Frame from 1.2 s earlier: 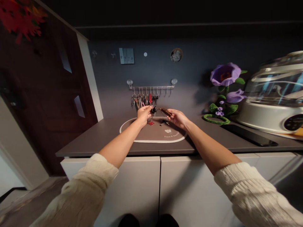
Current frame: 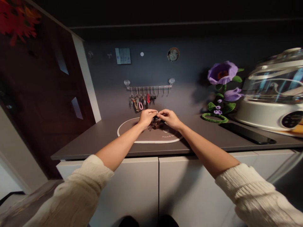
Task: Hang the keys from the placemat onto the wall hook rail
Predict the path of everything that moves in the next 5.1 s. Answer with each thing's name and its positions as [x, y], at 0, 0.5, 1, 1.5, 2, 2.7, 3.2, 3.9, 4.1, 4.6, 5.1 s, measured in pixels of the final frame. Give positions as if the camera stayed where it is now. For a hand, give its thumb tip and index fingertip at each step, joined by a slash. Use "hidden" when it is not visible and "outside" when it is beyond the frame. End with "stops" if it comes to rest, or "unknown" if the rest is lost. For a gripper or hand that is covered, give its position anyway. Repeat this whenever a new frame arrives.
black keys with brown leather strap: [156, 120] [161, 116] [162, 111] [164, 101] [160, 100] [159, 102] stops
left hand: [158, 112]/[159, 112] [163, 119]/[161, 107] [158, 110]/[157, 108] [153, 110]/[155, 111] [151, 110]/[154, 112] [151, 111]/[153, 112] [151, 112]/[153, 113] [153, 116]/[154, 117] stops
right hand: [158, 115]/[157, 115] [163, 110]/[162, 110] [163, 101]/[164, 102] [165, 90]/[165, 91] [163, 91]/[162, 92] [163, 95]/[161, 96] [165, 99]/[164, 99] [162, 118]/[161, 118] [161, 119]/[160, 119] [160, 118]/[160, 119] [160, 112]/[160, 112]

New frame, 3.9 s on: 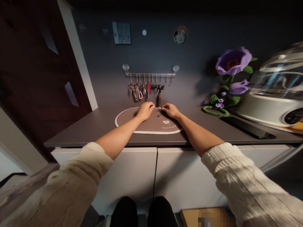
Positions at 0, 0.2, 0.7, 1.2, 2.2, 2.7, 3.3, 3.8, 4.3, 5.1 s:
small black-headed key set: [160, 112] [160, 113] [160, 112] [161, 109] [168, 98] [170, 88] [168, 89] stops
left hand: [153, 106]/[155, 107] [154, 107]/[155, 108] [154, 107]/[155, 109] [154, 107]/[155, 109] [155, 107]/[157, 109] [156, 107]/[158, 109] [155, 106]/[157, 109] [154, 106]/[156, 108] [147, 103]/[149, 105] [149, 110]/[150, 110]
right hand: [162, 109]/[162, 109] [161, 109]/[160, 110] [161, 108]/[160, 110] [162, 103]/[162, 103] [169, 90]/[169, 90] [172, 80]/[172, 80] [170, 83]/[170, 82] [170, 84]/[169, 85] [164, 93]/[164, 94] [155, 113]/[153, 112]

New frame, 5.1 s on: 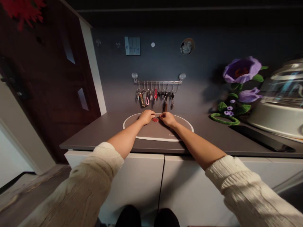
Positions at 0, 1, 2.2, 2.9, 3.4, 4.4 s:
small key set with red tag: [156, 119] [156, 117] [161, 112] [180, 95] stops
left hand: [155, 116]/[156, 116] [156, 111]/[157, 112] [161, 108]/[160, 108] [162, 116]/[162, 119] [162, 116]/[162, 120] [157, 111]/[146, 89]
right hand: [161, 119]/[159, 118] [159, 115]/[158, 116] [162, 108]/[163, 109] [181, 90]/[181, 92] [180, 90]/[180, 90] [177, 101]/[187, 88]

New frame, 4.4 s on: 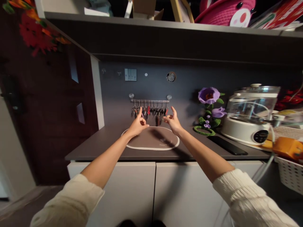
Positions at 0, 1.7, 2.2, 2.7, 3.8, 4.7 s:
black keys with brown leather strap: [158, 116] [157, 115] [156, 112] [155, 109] hidden hidden
small black-headed key set: [162, 113] [161, 110] [162, 108] [160, 101] hidden hidden
small key set with red tag: [167, 112] [165, 110] [166, 108] [163, 100] hidden hidden
keys with patterned brown strap: [136, 113] [140, 110] [140, 108] [141, 100] hidden hidden
keys with pink loop strap: [142, 114] [145, 115] [148, 108] [149, 105] [141, 136] [136, 134]
key with long red fob: [149, 111] [149, 111] [151, 108] [151, 126] stops
small silver key bunch: [133, 112] [136, 108] [136, 107] [137, 100] hidden hidden
black key bunch: [153, 112] [153, 112] [154, 109] [154, 104] hidden [153, 131]
left hand: [149, 125]/[140, 108] [147, 109]/[140, 107] [146, 104]/[142, 104] [149, 100]/[143, 98] [144, 133]/[145, 131] [140, 115]/[137, 126]
right hand: [164, 117]/[171, 107] [155, 108]/[165, 107] [159, 103]/[165, 103] [156, 99]/[162, 97] unknown

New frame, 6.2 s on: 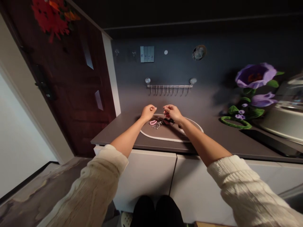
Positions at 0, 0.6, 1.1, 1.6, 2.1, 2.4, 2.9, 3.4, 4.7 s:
left hand: [156, 108]/[156, 110] [157, 120]/[160, 119] [156, 115]/[157, 117] [155, 110]/[156, 113] [153, 109]/[155, 111] [153, 108]/[154, 111] [153, 109]/[155, 110] [157, 111]/[158, 112] [156, 107]/[157, 108]
right hand: [163, 107]/[164, 108] [163, 116]/[161, 116] [163, 116]/[160, 116] [161, 115]/[161, 115] [159, 114]/[159, 113] [159, 113]/[160, 114] [160, 111]/[162, 111] [160, 112]/[161, 111] [159, 110]/[159, 110]

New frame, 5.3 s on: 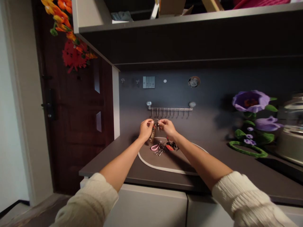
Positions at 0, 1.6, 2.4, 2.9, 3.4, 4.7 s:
keys with patterned brown strap: [154, 129] [151, 123] stops
left hand: [153, 122]/[154, 122] [146, 126]/[148, 128] [156, 140]/[158, 139] [156, 142]/[157, 142] [155, 137]/[156, 138] [155, 129]/[157, 130]
right hand: [157, 122]/[159, 123] [154, 118]/[154, 117] [164, 138]/[162, 136] [163, 141]/[159, 140] [161, 142]/[158, 141] [158, 133]/[159, 134]

